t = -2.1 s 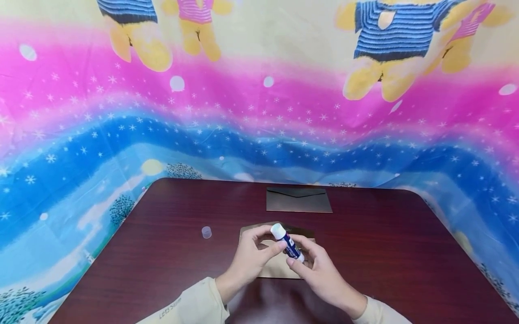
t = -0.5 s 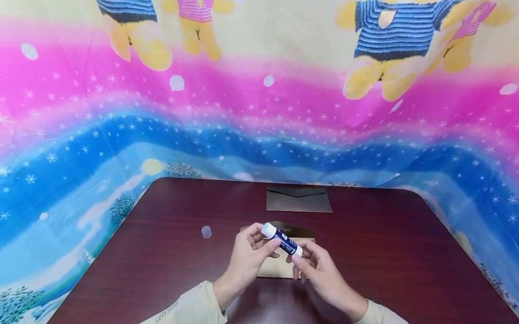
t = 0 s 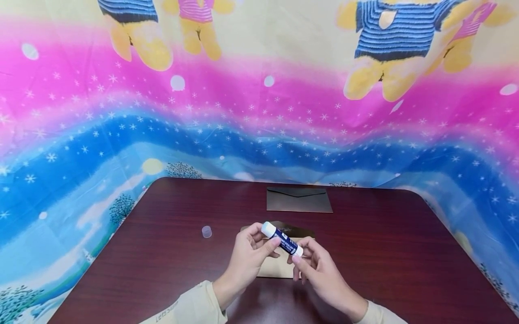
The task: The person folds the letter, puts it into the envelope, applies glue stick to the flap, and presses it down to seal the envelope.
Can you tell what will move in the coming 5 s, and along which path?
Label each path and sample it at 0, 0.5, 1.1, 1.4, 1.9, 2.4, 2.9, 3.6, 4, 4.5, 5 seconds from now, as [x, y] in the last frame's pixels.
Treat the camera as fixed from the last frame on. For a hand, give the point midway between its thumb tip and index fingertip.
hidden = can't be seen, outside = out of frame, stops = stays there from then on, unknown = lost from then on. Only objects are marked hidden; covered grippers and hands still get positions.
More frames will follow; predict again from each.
blue and white glue stick: [283, 239] [287, 244] [301, 232] [302, 230] [302, 230] [293, 235] [275, 234] [271, 236] [279, 235] [292, 235] [301, 232]
left hand: [282, 237] [287, 243] [266, 240] [256, 254] [254, 266] stops
right hand: [295, 255] [293, 248] [307, 237] [309, 233] [308, 231] [296, 234] [276, 235] [273, 238] [282, 238] [294, 237] [301, 234]

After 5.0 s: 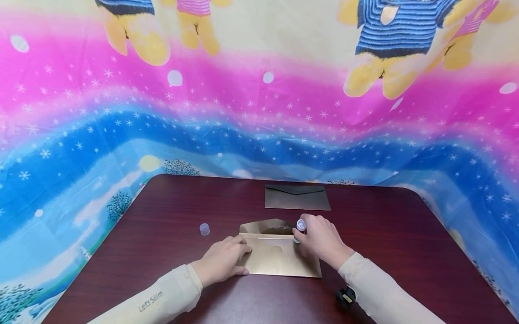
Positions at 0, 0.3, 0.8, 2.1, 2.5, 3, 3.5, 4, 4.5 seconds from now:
blue and white glue stick: [299, 230] [285, 231] [266, 234] [299, 229] [297, 221] [293, 220] [288, 223] stops
left hand: [252, 263] [252, 263] [252, 263] [252, 263] [252, 262] [252, 260] [253, 256] [251, 252] [273, 240]
right hand: [300, 232] [285, 233] [266, 235] [299, 230] [298, 221] [298, 221] [295, 224] stops

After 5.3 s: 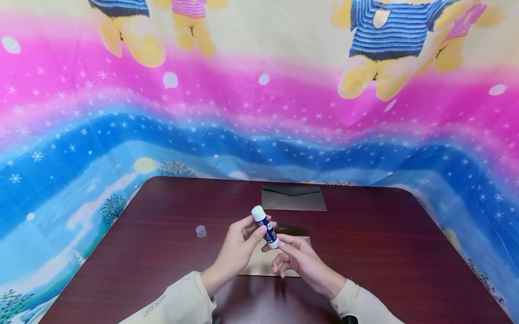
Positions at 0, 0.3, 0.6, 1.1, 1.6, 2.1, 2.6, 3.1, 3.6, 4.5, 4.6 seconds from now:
blue and white glue stick: [266, 228] [269, 231] [272, 235] [270, 234] [268, 234] [268, 236] [270, 237] [271, 239] stops
left hand: [273, 223] [276, 226] [278, 229] [276, 229] [275, 229] [276, 231] [276, 233] [279, 236] [256, 227] [209, 231] [208, 233]
right hand: [272, 242] [273, 251] [276, 254] [275, 253] [272, 252] [271, 254] [272, 254] stops

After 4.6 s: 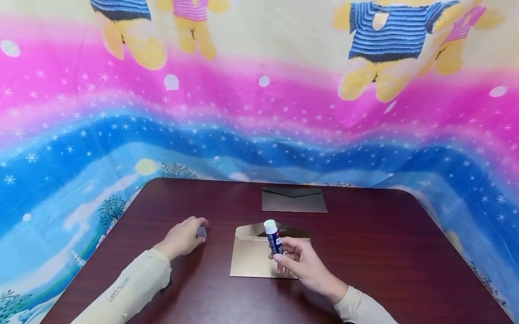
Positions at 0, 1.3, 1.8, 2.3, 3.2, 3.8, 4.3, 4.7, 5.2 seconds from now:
translucent glue stick cap: [201, 231] [233, 226] [245, 230] [249, 235] [251, 244] [252, 245] [252, 241] stops
left hand: [208, 234] [238, 227] [251, 231] [254, 238] [260, 248] stops
right hand: [275, 254] [284, 241] [285, 240] [280, 245] [274, 252] [274, 253] [275, 249] [272, 249] [270, 251]

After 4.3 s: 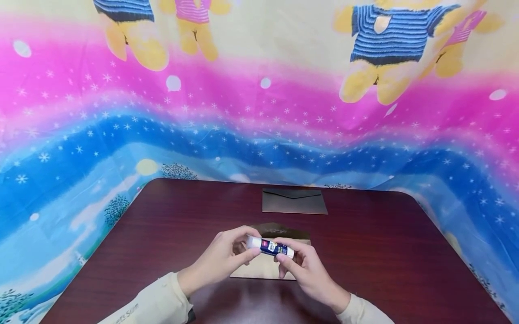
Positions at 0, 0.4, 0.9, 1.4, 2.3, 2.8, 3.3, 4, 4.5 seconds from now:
blue and white glue stick: [272, 248] [269, 246] [267, 247] [272, 250] [316, 241] [342, 235] [356, 233] stops
translucent glue stick cap: [253, 242] [251, 240] [250, 241] [259, 240] [309, 225] [335, 221] [351, 221] stops
right hand: [276, 251] [273, 250] [271, 252] [271, 252] [316, 239] [343, 234] [358, 234] stops

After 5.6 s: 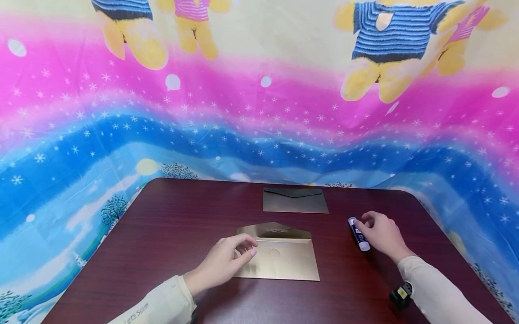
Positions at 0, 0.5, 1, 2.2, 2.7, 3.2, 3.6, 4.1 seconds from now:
left hand: [260, 250] [255, 242] [251, 233] [257, 240] [258, 246] [269, 258] [283, 266] [276, 266]
right hand: [362, 222] [348, 221] [326, 230] [295, 240] [292, 249] [282, 261] stops

